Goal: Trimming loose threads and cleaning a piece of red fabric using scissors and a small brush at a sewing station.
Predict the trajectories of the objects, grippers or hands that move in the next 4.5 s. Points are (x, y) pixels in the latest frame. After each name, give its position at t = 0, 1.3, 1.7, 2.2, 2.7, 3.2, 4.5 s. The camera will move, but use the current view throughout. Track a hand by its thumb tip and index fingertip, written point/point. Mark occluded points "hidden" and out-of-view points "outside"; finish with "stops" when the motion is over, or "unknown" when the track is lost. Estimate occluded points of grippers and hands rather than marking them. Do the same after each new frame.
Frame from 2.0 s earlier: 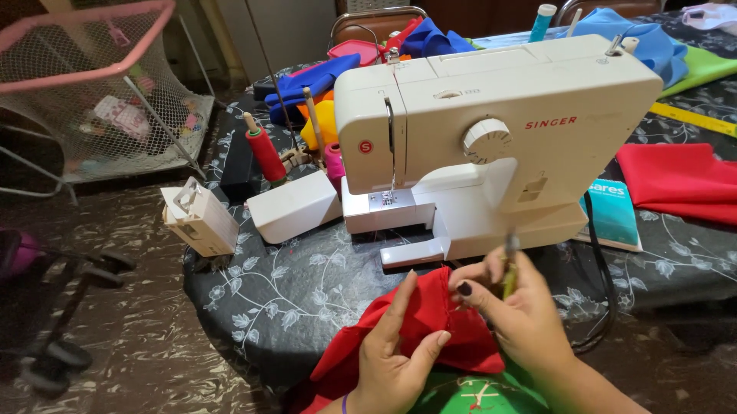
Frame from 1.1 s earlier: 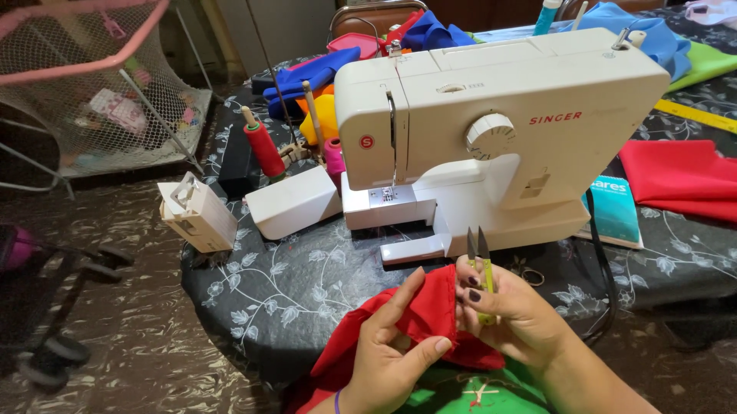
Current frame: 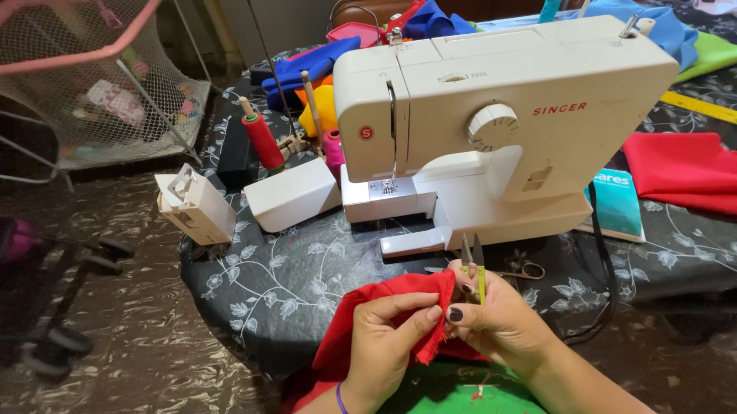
red fabric with frayed seam: (417, 320) (414, 310) (410, 308) (416, 309) (419, 306) (413, 300) (412, 297)
yellow thread snips: (476, 274) (480, 275) (487, 274) (482, 281) (484, 278) (489, 319) (466, 351)
left hand: (440, 312)/(439, 297) (433, 308)/(429, 290) (429, 310)/(426, 286) (441, 322)/(428, 280) (440, 325)/(423, 275) (436, 322)/(406, 259) (436, 313)/(404, 254)
right hand: (448, 313)/(465, 293) (449, 312)/(474, 293) (453, 306)/(480, 291) (449, 319)/(476, 297) (452, 317)/(478, 296) (489, 290)/(473, 326) (461, 315)/(459, 358)

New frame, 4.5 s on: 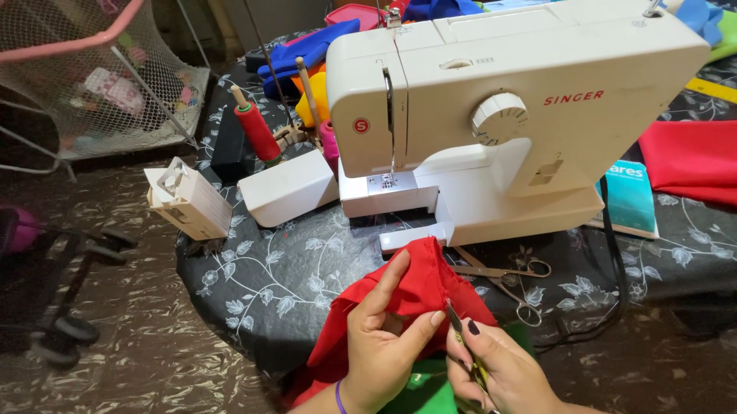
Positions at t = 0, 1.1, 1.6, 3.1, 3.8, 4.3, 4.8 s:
yellow thread snips: (471, 354) (473, 358) (468, 354) (471, 350) (470, 354) (471, 351) (473, 336)
left hand: (440, 315)/(406, 253) (436, 312)/(398, 252) (433, 315)/(402, 266) (447, 322)/(412, 263) (450, 327)/(418, 261) (446, 313)/(426, 257) (447, 304)/(428, 254)

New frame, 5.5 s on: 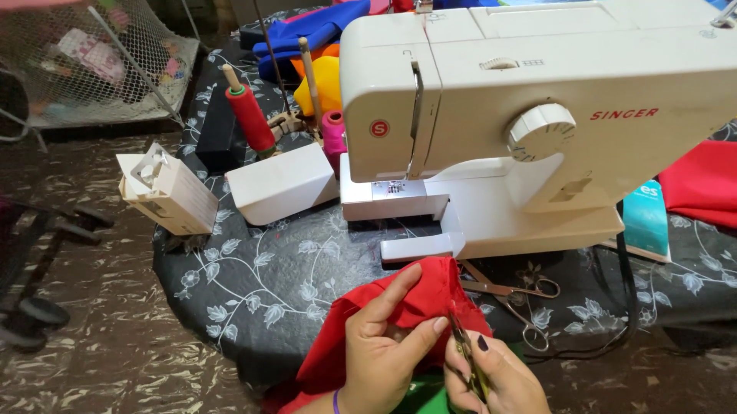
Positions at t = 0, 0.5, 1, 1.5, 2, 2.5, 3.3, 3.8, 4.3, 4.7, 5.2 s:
red fabric with frayed seam: (415, 312) (414, 311) (414, 314) (424, 317) (428, 326) (431, 332) (431, 329) (433, 337) (431, 337) (432, 345) (434, 346)
yellow thread snips: (468, 358) (467, 359) (468, 360) (478, 357) (516, 361) (514, 328) (503, 338) (523, 375) (558, 390) (533, 395) (519, 401)
left hand: (444, 323)/(418, 266) (443, 323)/(414, 266) (446, 327)/(417, 270) (453, 333)/(427, 276) (455, 341)/(430, 279) (464, 351)/(438, 281) (463, 355)/(437, 278) (461, 356)/(435, 283) (458, 357)/(430, 283) (460, 361)/(434, 287) (464, 363)/(438, 287)
right hand: (474, 333)/(463, 377) (474, 339)/(463, 379) (475, 336)/(464, 378) (483, 328)/(470, 372) (521, 326)/(504, 381) (485, 330)/(473, 334) (472, 349)/(465, 336) (474, 367)/(480, 344) (504, 369)/(509, 344) (503, 367)/(489, 362) (488, 384)/(480, 359)

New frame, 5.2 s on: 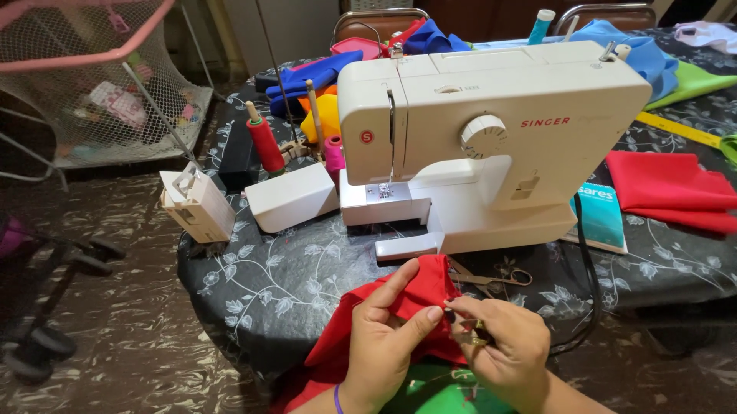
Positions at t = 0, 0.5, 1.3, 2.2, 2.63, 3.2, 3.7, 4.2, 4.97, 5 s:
red fabric with frayed seam: (415, 300) (415, 300) (416, 304) (424, 323) (430, 331) (426, 330) (427, 329) (427, 331) stops
yellow thread snips: (479, 334) (468, 335) (457, 340) (484, 315) (497, 286) hidden hidden hidden hidden hidden
left hand: (438, 312)/(418, 259) (442, 321)/(413, 257) (445, 327)/(416, 257) (442, 332)/(432, 292) (424, 304)/(405, 343) (422, 299)/(424, 332) (423, 298)/(428, 329) (426, 301)/(429, 333) (430, 305)/(438, 331) (431, 306)/(442, 328)
right hand: (455, 322)/(450, 307) (464, 318)/(450, 300) (461, 330)/(452, 302) (461, 314)/(470, 336) (478, 290)/(463, 302) (466, 328)/(456, 346) (467, 325)/(457, 348) (479, 324)/(463, 346) (470, 323)/(462, 350) (470, 323)/(462, 350)

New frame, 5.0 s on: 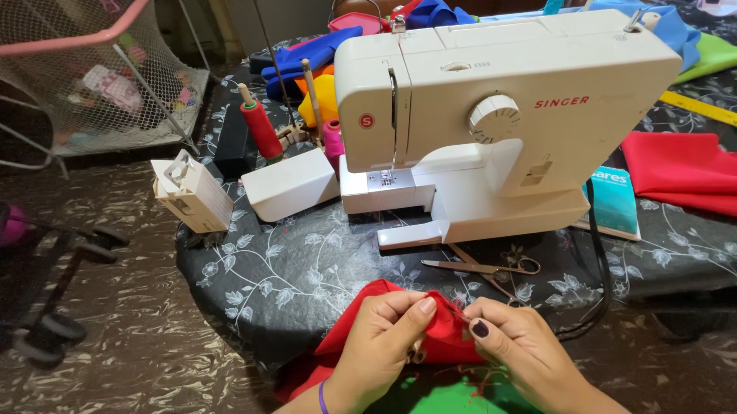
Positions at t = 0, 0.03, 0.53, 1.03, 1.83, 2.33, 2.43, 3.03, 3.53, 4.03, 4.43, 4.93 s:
red fabric with frayed seam: (433, 331) (433, 331) (436, 337) (443, 335) (438, 348) (434, 341) (435, 340) (439, 334) (441, 333) (433, 320) (426, 323) (421, 314)
yellow thread snips: hidden hidden (471, 333) (486, 314) (456, 329) (465, 340) (462, 340) (496, 304) (494, 299) (543, 267) (498, 299) (493, 293)
left hand: (432, 302)/(441, 328) (433, 303)/(445, 326) (437, 306)/(454, 322) (438, 311)/(438, 342) (438, 320)/(454, 318) (434, 311)/(445, 311) (436, 312)/(449, 311) (431, 307)/(443, 311) (434, 305)/(444, 314) (407, 294)/(419, 293) (407, 298)/(418, 296) (378, 281)/(392, 287)
right hand: (474, 321)/(465, 348) (474, 321)/(466, 347) (451, 332)/(458, 311) (477, 308)/(471, 294) (448, 327)/(452, 305) (447, 337)/(455, 308) (451, 336)/(454, 309) (463, 312)/(459, 306) (467, 306)/(460, 305) (518, 272)/(519, 278) (474, 317)/(472, 306) (475, 299)/(480, 319)

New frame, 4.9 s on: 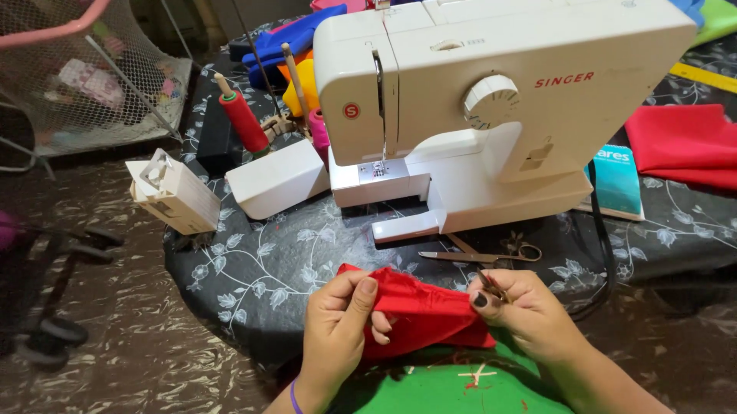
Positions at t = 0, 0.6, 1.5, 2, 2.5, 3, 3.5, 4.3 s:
red fabric with frayed seam: (417, 314) (401, 308) (400, 300) (379, 280) (377, 285) stops
yellow thread snips: (493, 289) (485, 298) (476, 267) (438, 306) (421, 306) stops
left hand: (370, 283)/(386, 287) (362, 281)/(340, 265) (366, 257)/(393, 264) (400, 280)/(374, 250) (386, 283)/(373, 252) (387, 287)/(381, 256) (389, 290)/(382, 259) (391, 291)/(379, 260)
right hand: (474, 296)/(479, 315) (461, 298)/(470, 321) (452, 274)/(453, 290) (414, 308)/(408, 312) (423, 297)/(422, 326) (419, 290)/(422, 323) (420, 288)/(424, 323) (423, 294)/(427, 325)

